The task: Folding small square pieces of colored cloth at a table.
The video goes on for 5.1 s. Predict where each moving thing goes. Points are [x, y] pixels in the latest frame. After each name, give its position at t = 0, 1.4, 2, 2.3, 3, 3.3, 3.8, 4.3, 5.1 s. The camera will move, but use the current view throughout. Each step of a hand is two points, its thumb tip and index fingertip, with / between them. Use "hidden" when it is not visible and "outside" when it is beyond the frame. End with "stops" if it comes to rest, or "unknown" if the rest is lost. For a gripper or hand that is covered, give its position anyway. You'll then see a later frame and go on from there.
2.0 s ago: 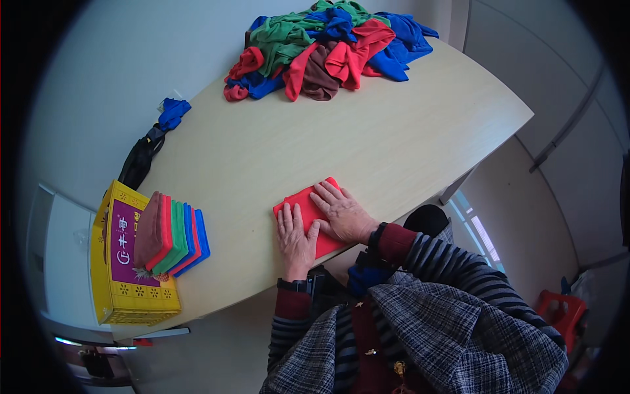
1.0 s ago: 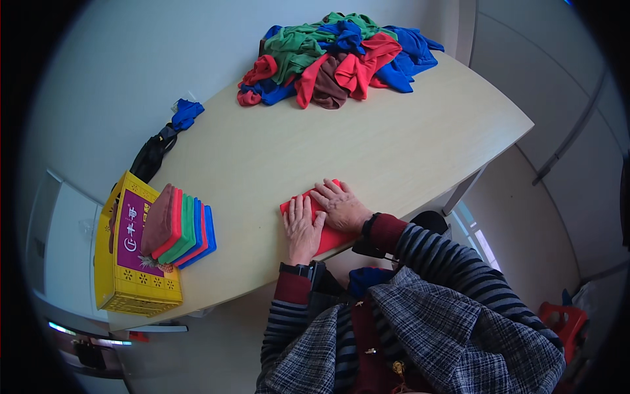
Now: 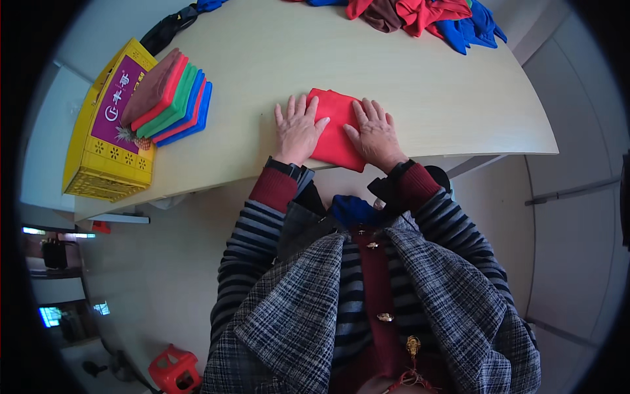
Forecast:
left hand: [326, 120]/[314, 96] [332, 149]/[319, 122] [331, 155]/[314, 126] [328, 152]/[311, 124] unknown
right hand: [347, 127]/[358, 102] [316, 142]/[315, 115] [344, 121]/[347, 97] [351, 118]/[354, 92] [341, 115]/[341, 94] [360, 113]/[362, 93] [312, 137]/[308, 111] [339, 120]/[337, 98] [309, 143]/[306, 117]

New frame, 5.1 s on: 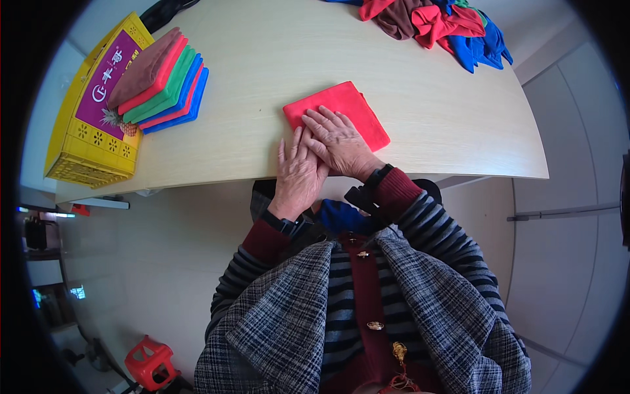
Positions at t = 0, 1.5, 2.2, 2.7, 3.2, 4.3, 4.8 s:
red square cloth: [337, 124] [337, 124] [332, 126] [283, 176] [197, 110] [140, 59] [138, 62]
left hand: [328, 162]/[315, 131] [326, 167]/[315, 137] [322, 158]/[316, 134] [271, 180]/[283, 171] [175, 102]/[185, 92] [115, 68]/[125, 63] [188, 115]/[191, 112]
right hand: [307, 145]/[306, 116] [326, 121]/[325, 98] [350, 120]/[359, 97] [309, 163]/[305, 133] [354, 150]/[352, 127] [352, 151]/[354, 129] [373, 139]/[369, 124]

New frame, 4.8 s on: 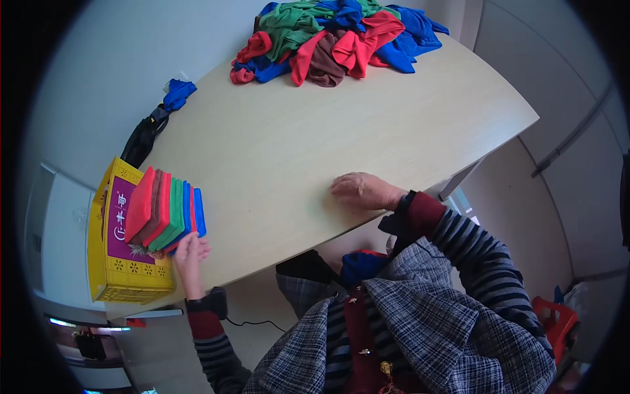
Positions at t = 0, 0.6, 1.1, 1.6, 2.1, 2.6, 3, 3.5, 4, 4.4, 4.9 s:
red square cloth: [365, 42] [365, 42] [381, 39] [339, 134] [319, 183] [326, 179] [324, 178] [326, 177] [329, 176] stops
left hand: [194, 237]/[197, 233] [272, 233]/[271, 233] [278, 231]/[276, 231] [274, 229]/[272, 229] [282, 218]/[276, 214] [299, 186]/[296, 181] [297, 177]/[294, 174] [290, 177]/[286, 173] stops
right hand: [343, 195]/[336, 183] [367, 81]/[371, 86] [372, 86]/[375, 84] [331, 200]/[331, 197] [337, 190]/[337, 189] [352, 141]/[349, 131] [350, 135]/[348, 130] [359, 117]/[359, 114] [361, 119]/[360, 113] [361, 118]/[360, 114] [372, 117]/[373, 113]

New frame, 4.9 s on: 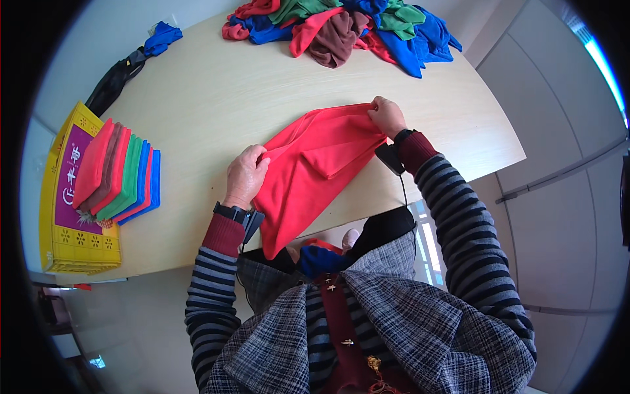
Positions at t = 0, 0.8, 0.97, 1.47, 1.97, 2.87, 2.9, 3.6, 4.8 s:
red square cloth: [315, 166] [321, 161] [317, 161] [300, 172] [261, 108] [272, 172] [276, 172] [268, 174] [274, 167]
left hand: [267, 159]/[262, 154] [270, 155]/[267, 152] [270, 154]/[267, 151] [238, 156]/[233, 152] [162, 96]/[161, 99] [219, 237]/[219, 233] [220, 236]/[219, 231] [222, 234]/[218, 243] [249, 198]/[246, 191]
right hand: [369, 111]/[371, 107] [379, 108]/[378, 105] [380, 108]/[378, 105] [387, 111]/[385, 110] [384, 31]/[382, 29] [371, 192]/[365, 188] [371, 192]/[366, 188] [372, 195]/[365, 189] [310, 190]/[312, 159]

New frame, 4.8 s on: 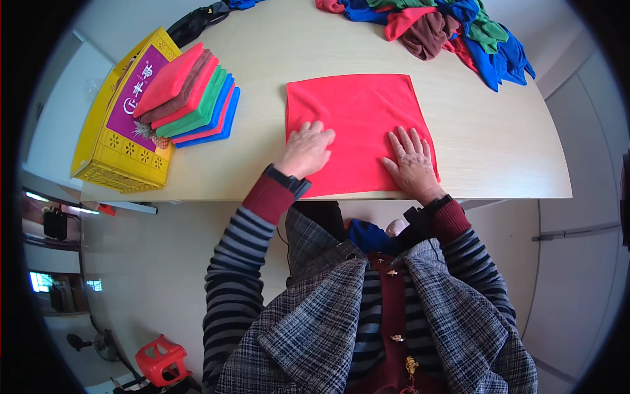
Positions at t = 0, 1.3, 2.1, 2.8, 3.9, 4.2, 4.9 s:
left hand: [327, 152]/[326, 144] [336, 109]/[325, 86] [340, 157]/[333, 131] [329, 177]/[318, 148] [306, 154]/[288, 130] [321, 126]/[308, 103] [410, 106]/[404, 86]
right hand: [386, 161]/[394, 134] [344, 97]/[351, 76] [350, 149]/[355, 120] [420, 158]/[430, 133] [352, 201]/[346, 169] [378, 178]/[383, 149] [400, 186]/[407, 164]

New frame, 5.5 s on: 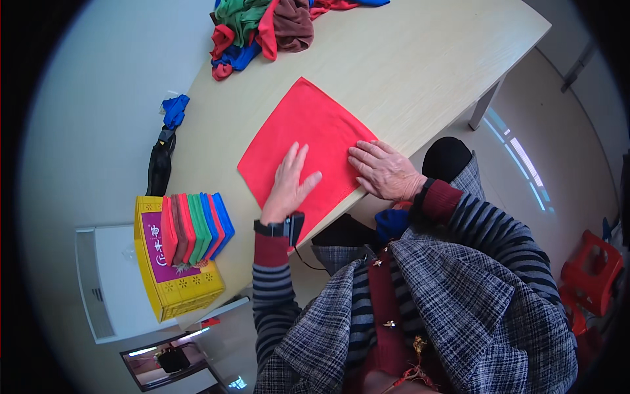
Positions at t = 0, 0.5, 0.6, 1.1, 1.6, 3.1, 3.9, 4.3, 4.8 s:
red square cloth: [308, 158] [306, 167] [309, 171] [312, 191] [314, 167] [310, 178] stops
left hand: [321, 173]/[303, 145] [301, 245]/[293, 235] [299, 248]/[295, 241] [285, 263]/[280, 261] [257, 195]/[256, 196] [267, 229]/[269, 232] [267, 229]/[269, 233] [267, 230]/[264, 230] [267, 230]/[254, 227]
right hand: [361, 179]/[352, 157] [375, 179]/[361, 154] [384, 176]/[370, 160] [381, 168]/[375, 166] [316, 112]/[316, 108] [349, 135]/[355, 134] unknown

